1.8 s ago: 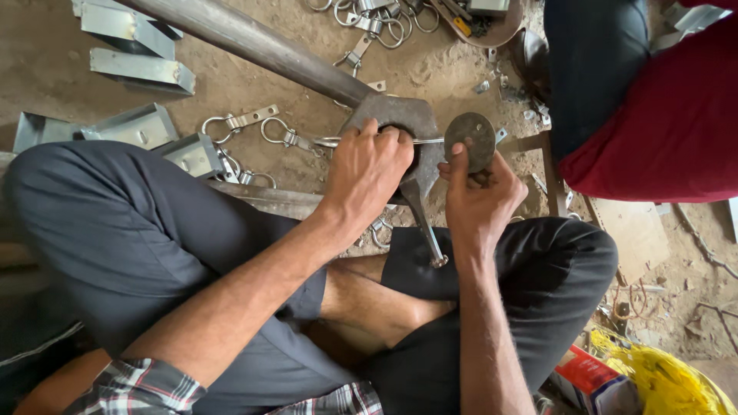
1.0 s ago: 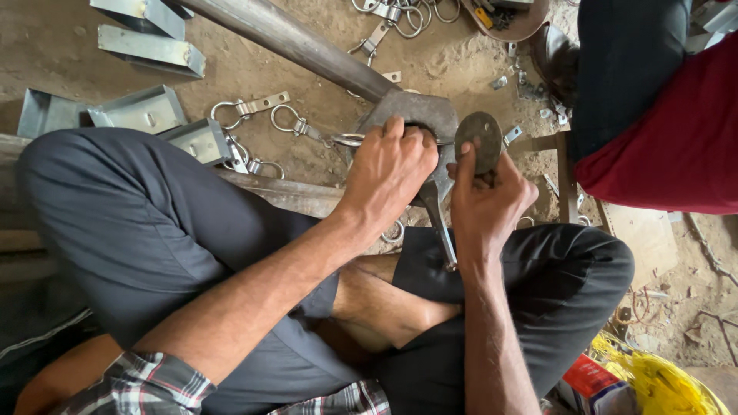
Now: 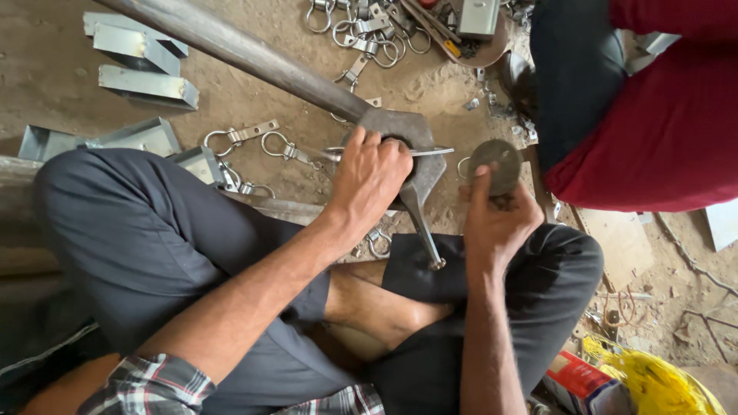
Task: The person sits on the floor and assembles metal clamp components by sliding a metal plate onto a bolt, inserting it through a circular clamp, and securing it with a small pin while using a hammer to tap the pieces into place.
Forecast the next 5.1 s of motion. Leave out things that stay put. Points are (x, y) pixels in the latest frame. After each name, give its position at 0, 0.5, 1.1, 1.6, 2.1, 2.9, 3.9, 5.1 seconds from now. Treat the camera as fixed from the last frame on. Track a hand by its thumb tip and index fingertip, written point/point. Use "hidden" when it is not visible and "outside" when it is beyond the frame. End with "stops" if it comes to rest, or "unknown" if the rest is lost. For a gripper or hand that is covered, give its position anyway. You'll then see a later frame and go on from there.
round dark metal disc: (495, 167) (498, 167) (471, 151) (459, 141) (450, 155) (661, 313) outside hidden
steel ring clamp with two-hole strap: (417, 152) (413, 155) (424, 149) (420, 147) (417, 151) (423, 163) (409, 160) (411, 189)
steel chisel: (422, 227) (422, 227) (422, 227) (422, 227) (422, 227) (422, 227) (422, 227) (411, 173)
left hand: (391, 162)/(393, 157) (397, 169)/(392, 145) (400, 151)/(401, 148) (400, 151)/(402, 147) (400, 154)/(405, 147) (405, 178)/(409, 155) (377, 175)/(386, 161) (407, 191)/(397, 181)
right hand: (480, 168)/(481, 166) (487, 168)/(486, 167) (462, 158)/(462, 161) (450, 149)/(450, 155) (446, 163)/(450, 175) (668, 326)/(686, 324) outside unknown

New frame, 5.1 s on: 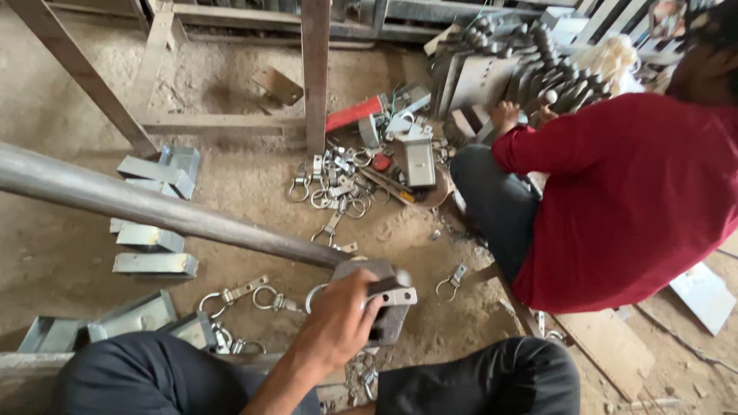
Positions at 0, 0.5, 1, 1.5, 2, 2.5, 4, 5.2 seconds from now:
steel ring clamp with two-hole strap: (383, 299) (370, 303) (382, 305) (365, 303) (389, 294) (403, 297) (410, 293) (414, 294)
steel chisel: (384, 285) (326, 275) (339, 303) (332, 320) (377, 274) (380, 286) (388, 288) (381, 284)
left hand: (380, 301)/(371, 294) (326, 298)/(311, 286) (315, 299)/(324, 288) (308, 293)/(330, 291) (380, 293)/(380, 280) (397, 291)/(394, 277) (409, 293)/(402, 285) (402, 288)/(399, 279)

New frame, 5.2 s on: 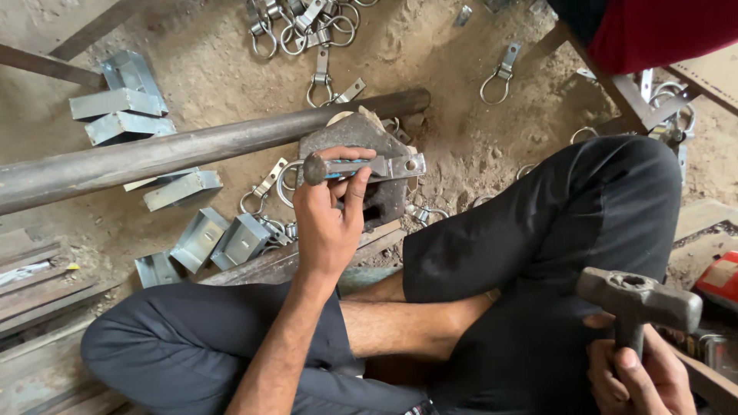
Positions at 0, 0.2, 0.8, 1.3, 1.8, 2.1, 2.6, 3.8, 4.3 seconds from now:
steel ring clamp with two-hole strap: (386, 168) (383, 167) (387, 167) (317, 181) (306, 191) (307, 195) (351, 181) (384, 165) (331, 168)
steel chisel: (344, 168) (346, 170) (358, 172) (355, 172) (369, 171) (379, 168) (327, 159) (353, 172) (365, 177)
small steel sledge hammer: (634, 309) (632, 307) (628, 308) (625, 299) (586, 295) (517, 266) (652, 261) (629, 248) (629, 253)
left hand: (365, 168)/(359, 155) (368, 170)/(362, 157) (381, 174)/(374, 160) (379, 177)/(375, 166) (385, 186)/(379, 167) (387, 187)/(372, 158) (351, 161)/(350, 149) (378, 170)/(373, 160) (390, 177)/(384, 165)
right hand: (623, 353)/(597, 322) (619, 350)/(595, 324) (618, 344)/(590, 317) (642, 340)/(591, 313) (598, 340)/(571, 311) (518, 308)/(487, 279) (639, 298)/(606, 278) (631, 279)/(593, 267) (629, 288)/(593, 275)

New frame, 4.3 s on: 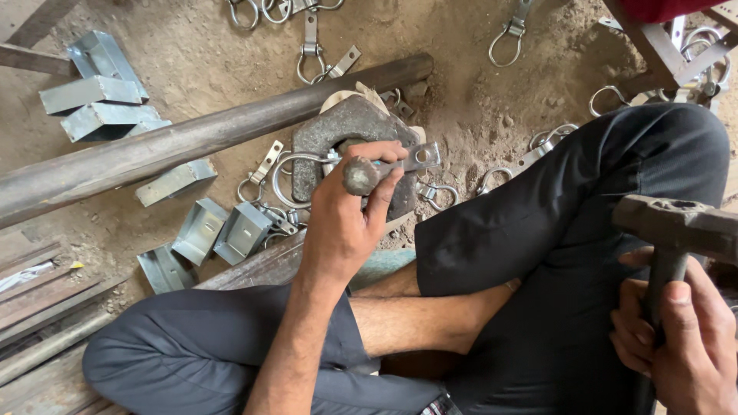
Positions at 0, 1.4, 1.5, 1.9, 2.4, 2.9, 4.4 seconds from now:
steel ring clamp with two-hole strap: (331, 167) (236, 242) stops
steel chisel: (371, 174) outside outside outside outside outside (301, 163)
small steel sledge hammer: (675, 239) hidden hidden hidden hidden hidden (642, 228)
left hand: (399, 171)/(391, 158) outside outside outside outside outside (329, 133)/(331, 167)
right hand: (676, 279)/(630, 263) (199, 393)/(151, 368) (199, 393)/(152, 367) (195, 391)/(156, 364) (195, 387)/(163, 360) (187, 393)/(163, 364) (650, 267)/(600, 243)

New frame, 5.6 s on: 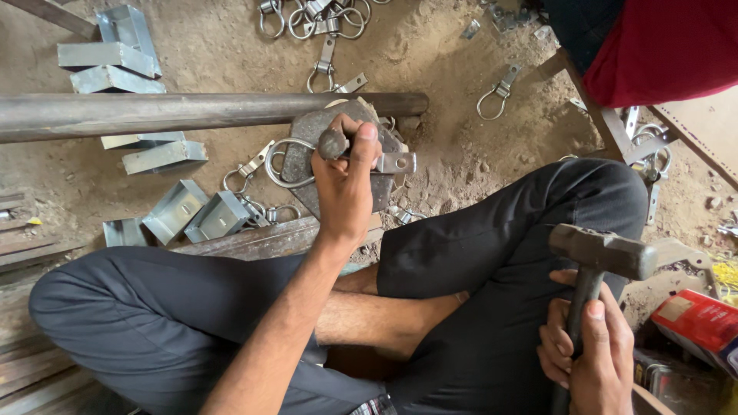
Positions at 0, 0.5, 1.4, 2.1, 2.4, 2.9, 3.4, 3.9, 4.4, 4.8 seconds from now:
steel ring clamp with two-hole strap: (381, 163) (381, 163) (381, 163) (381, 163) (381, 163) (381, 163) (381, 163) (381, 163) (381, 163) (346, 188)
steel chisel: (339, 146) (361, 157) (347, 150) (334, 154) (340, 152) (347, 160) (360, 159) (370, 166) (369, 161) (301, 143)
small steel sledge hammer: (596, 264) (599, 262) (603, 268) (599, 263) (599, 263) (594, 263) (498, 238) (544, 131) (474, 227) (592, 290)
left hand: (369, 129)/(369, 158) (394, 146)/(382, 168) (376, 124)/(374, 160) (342, 111)/(353, 159) (350, 112)/(361, 160) (359, 114)/(372, 165) (373, 122)/(378, 160) (374, 136)/(383, 167) (369, 131)/(383, 159) (318, 115)/(334, 155)
right hand: (596, 295)/(557, 276) (597, 295)/(559, 275) (601, 305)/(561, 282) (599, 296)/(564, 282) (600, 295)/(562, 279) (601, 296)/(555, 273) (483, 281)/(469, 259) (461, 239)/(446, 252) (478, 271)/(454, 278) (597, 321)/(548, 315)

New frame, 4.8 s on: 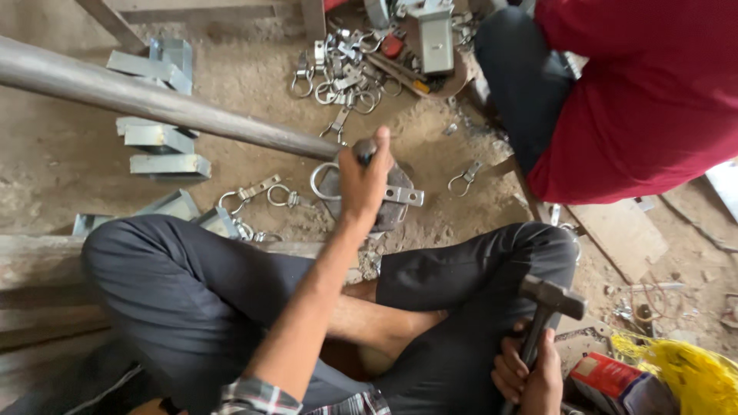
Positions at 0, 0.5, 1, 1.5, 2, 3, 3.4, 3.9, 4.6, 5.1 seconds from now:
steel ring clamp with two-hole strap: (390, 194) (377, 188) (392, 184) (357, 183) (405, 171) stops
steel chisel: (366, 153) (362, 189) (363, 148) (385, 147) (385, 156) (397, 155) (370, 154) (374, 158) (381, 159) (393, 158)
small steel sledge hammer: (548, 305) (545, 304) (546, 304) (544, 304) (541, 305) (542, 299) (543, 305) (539, 306) (536, 299) (529, 292)
left hand: (387, 136)/(385, 168) (375, 198)/(368, 188) (397, 131)/(386, 161) (415, 131)/(396, 156) (416, 136)/(400, 162) (424, 135)/(414, 164) (380, 123)/(384, 161) (386, 129)/(385, 165) (394, 127)/(393, 165) (411, 128)/(411, 162)
right hand: (551, 329)/(515, 326) (541, 332)/(515, 323) (544, 331)/(514, 326) (545, 332)/(514, 327) (543, 332)/(512, 328) (548, 326)/(511, 323) (552, 334)/(514, 329) (549, 337)/(512, 331) (543, 328)/(505, 327) (537, 320)/(501, 310)

